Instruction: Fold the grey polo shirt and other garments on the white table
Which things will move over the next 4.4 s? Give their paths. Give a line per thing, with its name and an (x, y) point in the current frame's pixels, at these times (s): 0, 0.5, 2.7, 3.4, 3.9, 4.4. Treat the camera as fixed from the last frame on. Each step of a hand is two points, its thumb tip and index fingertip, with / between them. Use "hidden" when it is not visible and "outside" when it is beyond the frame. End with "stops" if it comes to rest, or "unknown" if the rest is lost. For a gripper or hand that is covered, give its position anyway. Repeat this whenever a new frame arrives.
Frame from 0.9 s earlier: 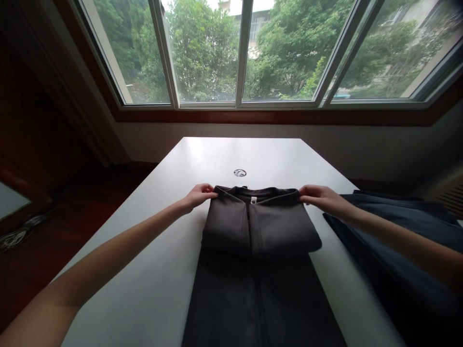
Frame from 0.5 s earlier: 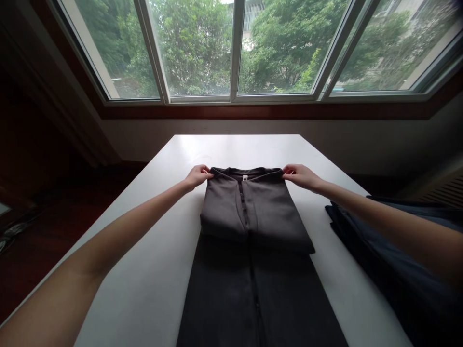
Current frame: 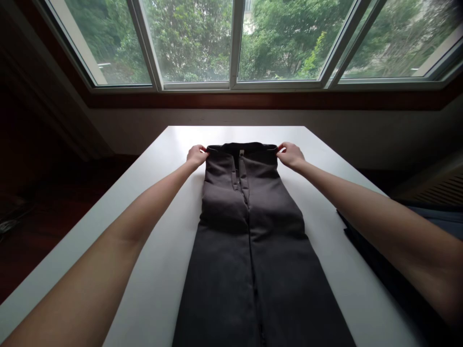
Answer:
grey polo shirt with black lettering: hidden hidden (231, 237) (211, 250) (226, 242) (217, 244)
right hand: (278, 155)/(276, 152) (274, 155)/(274, 152) (175, 152)/(178, 152) (214, 167)/(214, 166) (221, 172)/(224, 171) (192, 155)/(193, 155)

